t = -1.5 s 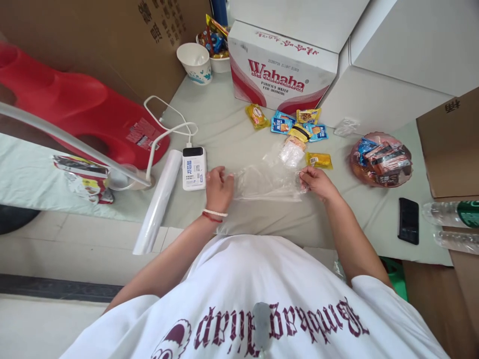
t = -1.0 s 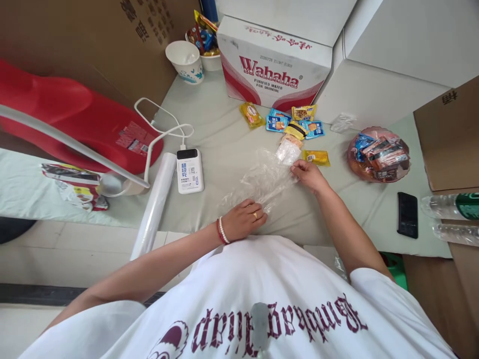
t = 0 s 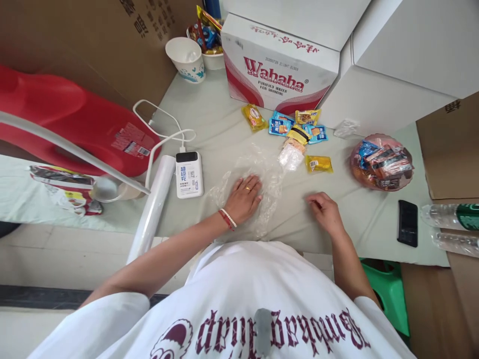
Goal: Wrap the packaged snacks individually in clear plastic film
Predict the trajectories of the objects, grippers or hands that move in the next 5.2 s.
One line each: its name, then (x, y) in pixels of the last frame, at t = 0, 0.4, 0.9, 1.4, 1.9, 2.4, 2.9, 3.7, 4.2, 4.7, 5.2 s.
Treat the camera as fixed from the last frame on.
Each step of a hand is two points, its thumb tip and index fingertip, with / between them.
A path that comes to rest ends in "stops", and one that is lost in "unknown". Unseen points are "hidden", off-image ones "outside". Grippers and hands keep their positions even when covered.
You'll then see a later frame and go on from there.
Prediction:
yellow and black snack packet: (299, 135) (299, 135) (299, 135) (296, 129) (299, 140) (299, 120) (309, 115) (298, 199) (264, 193) (263, 197) (273, 201)
yellow snack packet with brown print: (307, 117) (307, 117) (307, 117) (307, 117) (307, 117) (310, 117) (313, 118) (297, 203) hidden hidden hidden
clear plastic film sheet: (251, 189) (255, 189) (260, 194) (259, 197) (261, 200) (271, 203) (271, 206) (268, 200) (270, 208) (265, 210) (266, 209)
left hand: (260, 197)/(262, 183) (253, 197)/(253, 185) (255, 206)/(262, 200) (277, 227)/(283, 206) (274, 229)/(283, 215) (273, 226)/(284, 210) (257, 205)/(264, 188) (253, 219)/(257, 190) (250, 226)/(256, 189) (250, 226)/(256, 188) (242, 219)/(254, 204)
right hand: (310, 199)/(304, 199) (281, 191)/(278, 190) (318, 163)/(314, 160) (286, 140)/(292, 134) (299, 144)/(304, 137) (301, 123)/(306, 108) (303, 120)/(311, 112) (295, 200)/(295, 195) (264, 200)/(263, 185) (270, 205)/(262, 190) (281, 224)/(278, 203)

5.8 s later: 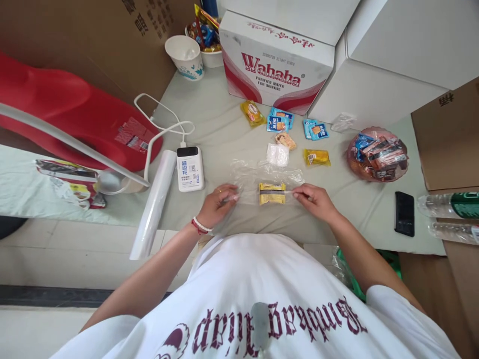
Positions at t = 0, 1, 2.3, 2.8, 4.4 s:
yellow and black snack packet: (272, 193) (274, 191) (276, 190) (275, 194) (392, 136)
clear plastic film sheet: (268, 185) (267, 192) (288, 190) (282, 193) (393, 135)
left hand: (236, 198)/(237, 198) (262, 202)/(276, 193) (270, 191)/(275, 191) (274, 194)/(264, 190) (234, 216)/(234, 215)
right hand: (295, 194)/(289, 194) (268, 169)/(268, 170) (278, 209)/(265, 204) (288, 191)/(287, 193) (410, 131)/(413, 130)

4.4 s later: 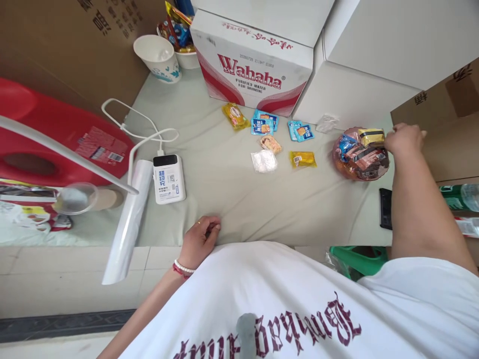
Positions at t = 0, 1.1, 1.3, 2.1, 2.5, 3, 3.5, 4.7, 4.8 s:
yellow and black snack packet: (372, 137) (392, 126) stops
film-covered red bowl of snacks: (361, 155) (382, 152) (392, 144) stops
clear plastic film sheet: (372, 137) (392, 126) stops
clear plastic film sheet: (263, 161) (263, 161) (263, 161) (263, 161) (263, 161) (262, 175) (275, 191) (256, 215) (257, 218)
folded clear plastic film piece: hidden hidden hidden hidden hidden hidden (256, 192) (267, 168) (267, 168)
left hand: (219, 226)/(220, 225) (218, 226)/(219, 226) (219, 226)/(220, 225) (215, 232)/(219, 227) (216, 231)/(220, 227) (229, 211)/(231, 212) (252, 190)/(249, 194) (233, 190)/(240, 201) (247, 199)/(249, 206)
right hand: (388, 131)/(391, 130) (375, 176)/(379, 176) (386, 167)/(391, 165) unknown

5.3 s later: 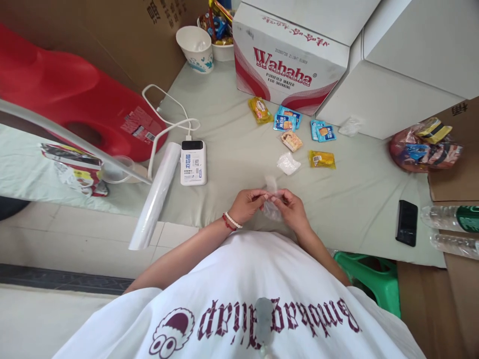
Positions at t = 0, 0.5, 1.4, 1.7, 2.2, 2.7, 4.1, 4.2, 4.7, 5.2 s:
pair of blue snack packets: (287, 120) (287, 120) (287, 120) (287, 120) (287, 120) (287, 120) (287, 120) (287, 120) (284, 120) (317, 114)
clear plastic film sheet: (272, 199) (253, 203) (270, 210) (287, 200) (260, 185) (262, 186) (267, 193) (265, 191) stops
left hand: (270, 195)/(270, 199) (250, 180)/(245, 185) (255, 193)/(252, 192) (261, 197)/(264, 202) (253, 180)/(261, 178) (226, 178)/(234, 173) (249, 174)/(244, 159) (248, 175)/(246, 160) (248, 202)/(253, 187) (249, 202)/(254, 187)
right hand: (274, 197)/(275, 196) (286, 213)/(287, 212) (305, 199)/(305, 198) (329, 163)/(329, 161) (265, 183)/(267, 187) (299, 178)/(302, 180) (302, 196)/(304, 189) (308, 195)/(309, 190) (287, 124)/(290, 112) (316, 122)/(316, 117)

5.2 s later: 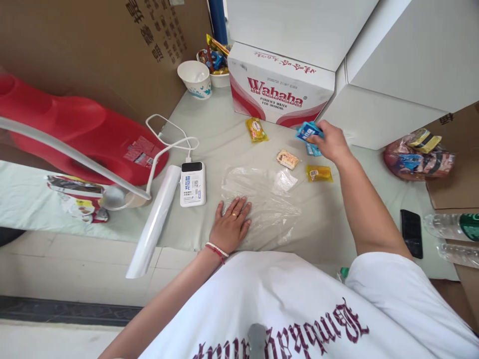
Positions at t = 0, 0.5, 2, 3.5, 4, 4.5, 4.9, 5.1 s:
pair of blue snack packets: (309, 132) (300, 155) (255, 208) (249, 203) (262, 206) (256, 201) (254, 202) (254, 206)
clear plastic film sheet: (263, 204) (264, 210) (244, 209) (242, 208) (266, 210) (257, 202) (253, 203) (254, 207)
left hand: (248, 220)/(252, 204) (248, 220)/(252, 205) (230, 231)/(241, 218) (228, 200)/(224, 193) (261, 207)/(267, 205) (264, 214)/(267, 206) (257, 219)/(265, 200) (252, 208)/(244, 198)
right hand: (308, 139)/(308, 134) (302, 159)/(298, 153) (266, 234)/(259, 224) (264, 213)/(249, 212) (279, 209)/(278, 201) (268, 201)/(266, 204) (265, 204)/(258, 201) (264, 205)/(256, 199)

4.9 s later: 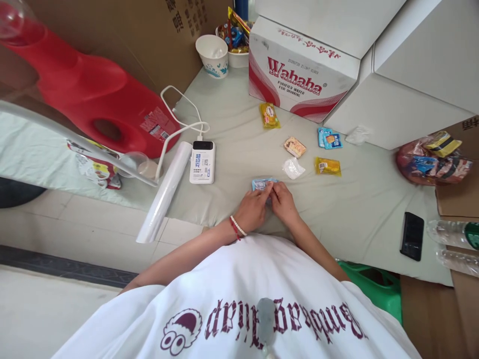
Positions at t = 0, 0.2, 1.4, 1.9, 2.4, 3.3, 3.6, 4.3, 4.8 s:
pair of blue snack packets: (262, 184) (262, 189) (430, 150) (429, 141) (436, 151) stops
clear plastic film sheet: (262, 184) (262, 189) (430, 150) (429, 141) (436, 151) stops
clear plastic film sheet: (358, 135) (358, 135) (358, 135) (358, 135) (353, 133) (279, 208) (271, 207) (268, 195) (274, 191)
left hand: (262, 203)/(271, 186) (258, 192)/(251, 182) (234, 211)/(236, 206) (233, 213)/(237, 208) (232, 213)/(235, 210) (271, 197)/(264, 198) (251, 179)/(247, 180) (277, 201)/(273, 200) (255, 190)/(251, 192)
right hand: (271, 190)/(264, 186) (270, 191)/(263, 184) (442, 151)/(450, 143) (430, 145)/(427, 137) (357, 130)/(358, 132) (290, 195)/(291, 200) (283, 204)/(283, 206) (282, 201)/(281, 200) (306, 197)/(307, 199)

